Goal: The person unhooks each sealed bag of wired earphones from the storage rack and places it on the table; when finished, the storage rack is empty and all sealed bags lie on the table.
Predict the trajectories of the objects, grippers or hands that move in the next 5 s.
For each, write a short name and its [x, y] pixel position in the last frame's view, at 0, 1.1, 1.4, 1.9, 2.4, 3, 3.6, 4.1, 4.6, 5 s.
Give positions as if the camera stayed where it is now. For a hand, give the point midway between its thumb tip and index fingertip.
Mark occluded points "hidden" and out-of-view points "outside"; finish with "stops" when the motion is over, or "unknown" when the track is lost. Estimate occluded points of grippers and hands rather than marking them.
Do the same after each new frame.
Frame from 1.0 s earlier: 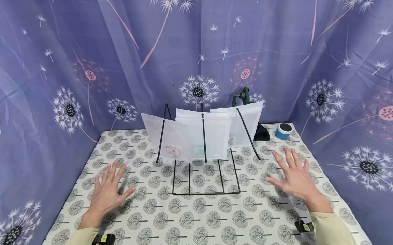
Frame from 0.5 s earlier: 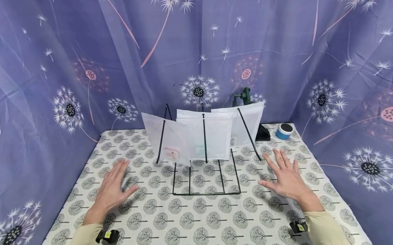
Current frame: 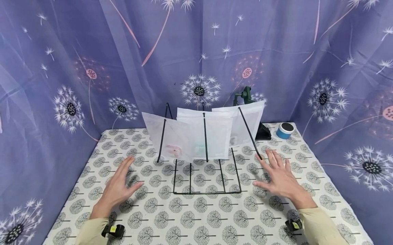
left hand: [141, 171] [149, 164] [150, 162] [153, 157] [156, 154] [160, 151] [163, 154] stops
right hand: [257, 169] [245, 171] [243, 173] [241, 174] stops

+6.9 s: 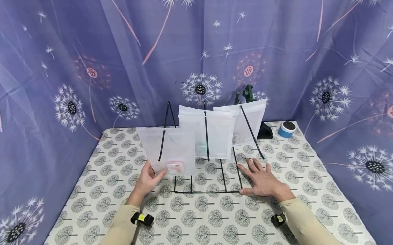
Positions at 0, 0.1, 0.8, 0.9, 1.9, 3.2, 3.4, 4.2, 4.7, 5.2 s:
frosted bag with pink earphones: [170, 152] [169, 153] [168, 158] [168, 159] [166, 166] [164, 175] [164, 176] [163, 184] [149, 188] [138, 182]
left hand: [166, 166] [166, 167] [165, 173] [165, 173] [163, 179] [161, 187] [160, 189] [156, 194] [144, 198] [134, 195]

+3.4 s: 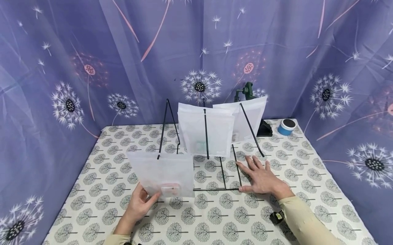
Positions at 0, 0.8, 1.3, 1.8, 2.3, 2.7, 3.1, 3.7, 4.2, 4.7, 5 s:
frosted bag with pink earphones: [163, 174] [162, 182] [148, 186] [138, 180] [142, 168] [147, 164] [149, 161] [152, 163] [153, 166] stops
left hand: [160, 187] [156, 192] [143, 197] [134, 193] [132, 184] [136, 180] [136, 176] stops

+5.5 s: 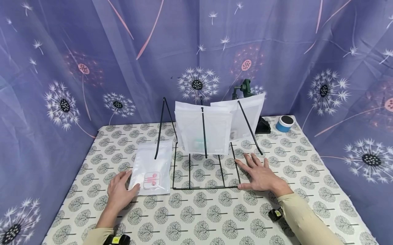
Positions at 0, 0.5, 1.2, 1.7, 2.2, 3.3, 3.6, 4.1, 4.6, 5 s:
left hand: [136, 178] [138, 174] [160, 151] [171, 145] [180, 144] [193, 145] [194, 144] [196, 144] stops

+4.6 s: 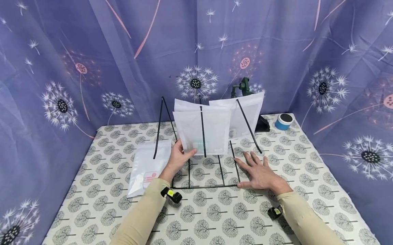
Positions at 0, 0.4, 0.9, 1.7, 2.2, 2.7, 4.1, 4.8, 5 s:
frosted bag with green earphones: [203, 133] [203, 134] [204, 137] [205, 143] [205, 147] [205, 151] [207, 163] [207, 169] [207, 170]
left hand: [196, 145] [195, 146] [196, 149] [196, 154] [197, 159] [197, 162] [197, 172] [199, 176] [198, 177]

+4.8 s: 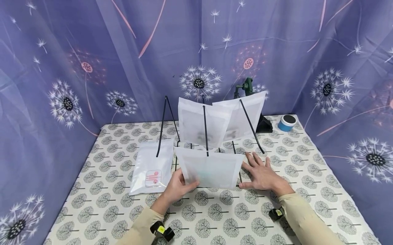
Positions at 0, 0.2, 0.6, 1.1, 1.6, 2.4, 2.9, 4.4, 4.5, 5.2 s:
frosted bag with green earphones: [209, 169] [209, 170] [210, 171] [207, 177] [190, 182] [154, 183] [134, 183] [100, 167] [101, 166] [104, 167]
left hand: [201, 176] [200, 177] [200, 178] [198, 182] [182, 185] [151, 186] [133, 186] [89, 182] [88, 180] [87, 177]

